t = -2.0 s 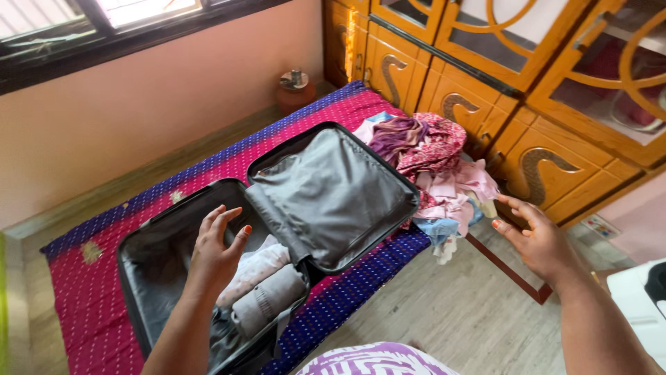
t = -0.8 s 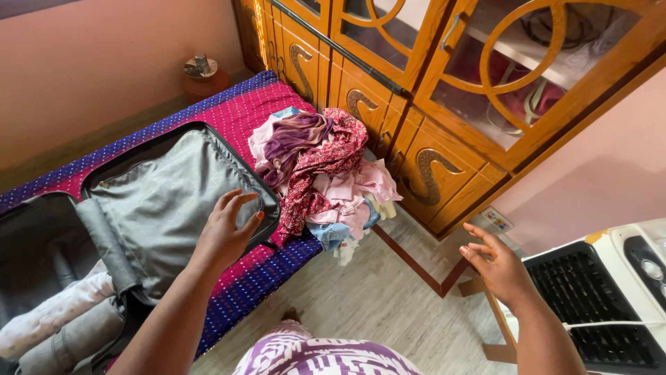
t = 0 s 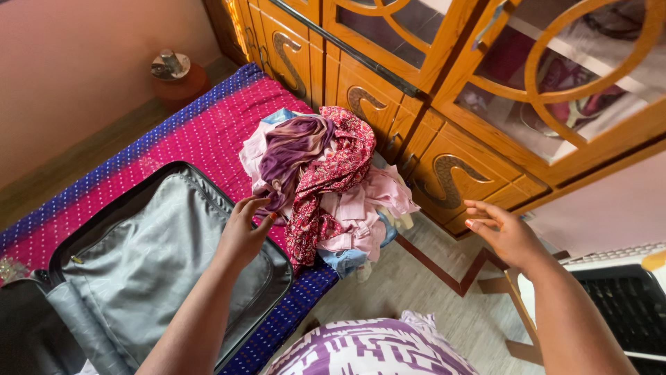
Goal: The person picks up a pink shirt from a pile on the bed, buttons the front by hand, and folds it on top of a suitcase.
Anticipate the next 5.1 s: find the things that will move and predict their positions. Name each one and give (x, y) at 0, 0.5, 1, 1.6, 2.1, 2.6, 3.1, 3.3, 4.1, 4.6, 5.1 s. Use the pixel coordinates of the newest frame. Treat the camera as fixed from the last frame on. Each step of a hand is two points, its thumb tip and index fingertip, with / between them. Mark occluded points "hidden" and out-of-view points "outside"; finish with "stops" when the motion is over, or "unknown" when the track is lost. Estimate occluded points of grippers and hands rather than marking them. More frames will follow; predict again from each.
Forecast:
pink button-up shirt: (352, 205) (352, 205) (352, 205) (352, 205) (372, 209) (381, 167) (383, 100) (400, 69) (339, 61) (318, 86) (338, 37)
left hand: (274, 216)/(266, 201) (304, 193)/(290, 183) (326, 189)/(314, 183) (350, 204)/(343, 205) (374, 219)/(364, 215) (411, 176)/(412, 174) (365, 141)/(343, 124) (368, 127)/(349, 120) outside outside (266, 53)/(256, 10)
right hand: (473, 225)/(470, 205) (450, 181)/(443, 170) (433, 156)/(426, 150) (402, 190)/(396, 189) (390, 204)/(385, 207) (387, 172)/(382, 188) (396, 89)/(384, 95) (412, 40)/(395, 42) (364, 63)/(366, 35) outside outside

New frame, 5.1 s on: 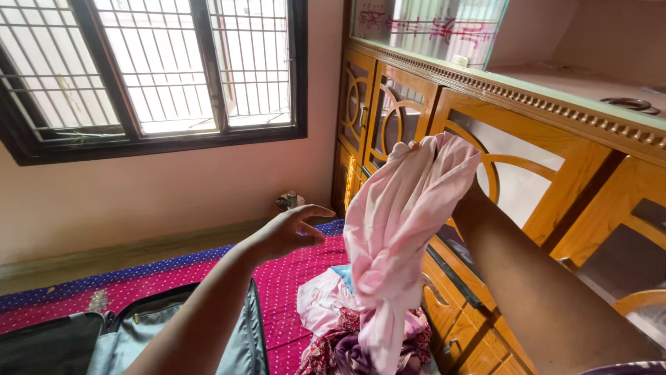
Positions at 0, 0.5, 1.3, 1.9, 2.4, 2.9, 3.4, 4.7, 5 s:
pink button-up shirt: (395, 240) (405, 257) (378, 282) (399, 277) (412, 261) (398, 287) (392, 282) (398, 286) (401, 287)
left hand: (325, 242)/(332, 211) (350, 260)/(359, 219) (386, 155)/(374, 155) (414, 239)/(367, 190) (350, 213)/(341, 210) (306, 184)/(304, 176) (309, 201)/(312, 190) (309, 204)/(314, 205) (300, 218)/(310, 204)
right hand: (422, 145)/(426, 132) (460, 143)/(469, 128) (409, 231)/(410, 185) (415, 157)/(407, 165) (484, 150)/(481, 161) (515, 187)/(507, 185) (500, 201)/(486, 202) (494, 195)/(479, 201) (478, 206)/(463, 197)

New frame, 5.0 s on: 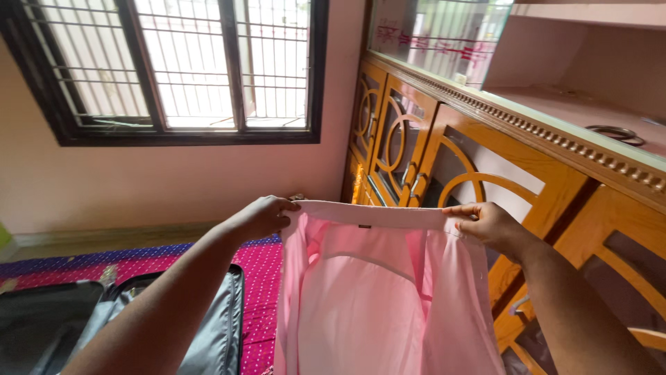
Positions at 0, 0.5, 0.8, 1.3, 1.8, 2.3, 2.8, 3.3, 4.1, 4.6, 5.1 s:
pink button-up shirt: (375, 297) (352, 305) (302, 334) outside outside outside outside outside (35, 348) (50, 367) outside
left hand: (285, 220)/(298, 207) (262, 259)/(273, 246) (170, 295)/(169, 286) outside outside outside outside outside outside (27, 297)/(26, 298) (47, 313)/(52, 309)
right hand: (458, 225)/(446, 216) (421, 215)/(412, 201) (374, 212)/(365, 193) (213, 222)/(195, 194) (113, 262)/(91, 228) (138, 251)/(108, 229) (125, 242)/(101, 227) (64, 246)/(56, 230) (127, 252)/(122, 229) (120, 300)/(127, 284) (135, 331)/(141, 323)

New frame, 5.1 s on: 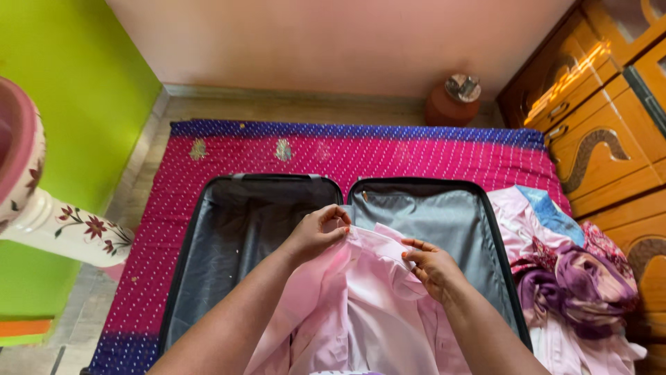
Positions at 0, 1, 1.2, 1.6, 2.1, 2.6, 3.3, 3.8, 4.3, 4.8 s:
pink button-up shirt: (359, 307) (353, 319) (343, 324) (340, 329) (345, 341) (350, 346) (351, 348) (350, 346) stops
left hand: (346, 231)/(345, 225) (366, 260)/(367, 250) (359, 251)/(354, 252) (365, 275)/(360, 271) (366, 285)/(360, 283) (373, 286)/(373, 286) (370, 282)/(373, 284) (377, 280)/(374, 287) (366, 282)/(370, 280) (371, 281)/(368, 278)
right hand: (406, 254)/(404, 242) (376, 268)/(373, 274) (381, 267)/(374, 270) (376, 278)/(371, 275) (381, 281)/(382, 266) (385, 288)/(384, 273) (391, 291)/(386, 276) (381, 294)/(379, 278) (383, 288)/(380, 285) (385, 283)/(378, 285)

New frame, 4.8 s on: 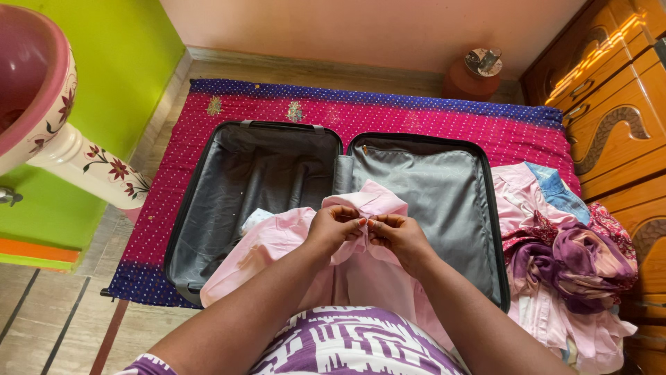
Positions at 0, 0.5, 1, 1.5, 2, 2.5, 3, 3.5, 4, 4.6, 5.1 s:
left hand: (362, 219)/(361, 218) (360, 221)/(361, 222) (359, 218)/(357, 212) (363, 217)/(357, 212) (370, 221)/(362, 214) (367, 220)/(362, 213) (364, 218)/(357, 212) (354, 211)/(354, 213) (347, 228)/(352, 217) (355, 236)/(362, 231) (342, 234)/(342, 227)
right hand: (374, 221)/(368, 224) (368, 221)/(369, 225) (369, 222)/(366, 224) (375, 220)/(370, 225) (378, 217)/(373, 225) (377, 219)/(374, 223) (371, 222)/(372, 223) (376, 225)/(375, 226) (386, 238)/(383, 239) (382, 213)/(379, 206) (374, 232)/(375, 224)

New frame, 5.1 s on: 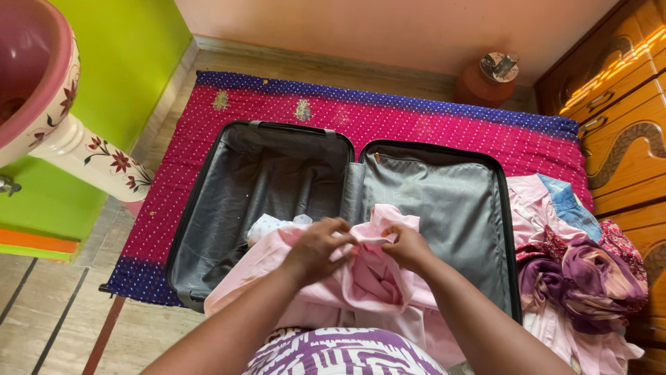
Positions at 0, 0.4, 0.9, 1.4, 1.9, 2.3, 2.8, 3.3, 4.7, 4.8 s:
pink button-up shirt: (343, 286) (341, 287) (353, 281) (368, 258) (384, 261) (383, 324) outside outside (381, 193) (385, 196)
left hand: (354, 252)/(354, 245) (307, 270)/(302, 254) (287, 232)/(283, 231) (278, 206)/(261, 185) (219, 137)/(224, 133) (122, 99)/(140, 95) (34, 188)/(46, 162) (171, 171)/(167, 158) (321, 102)/(314, 99) (331, 110)/(326, 101)
right hand: (383, 247)/(384, 237) (406, 227)/(401, 220) (421, 221)/(422, 221) (503, 171)/(496, 180) (586, 129)/(559, 140) outside outside outside (469, 139)/(481, 131) (454, 144)/(462, 134)

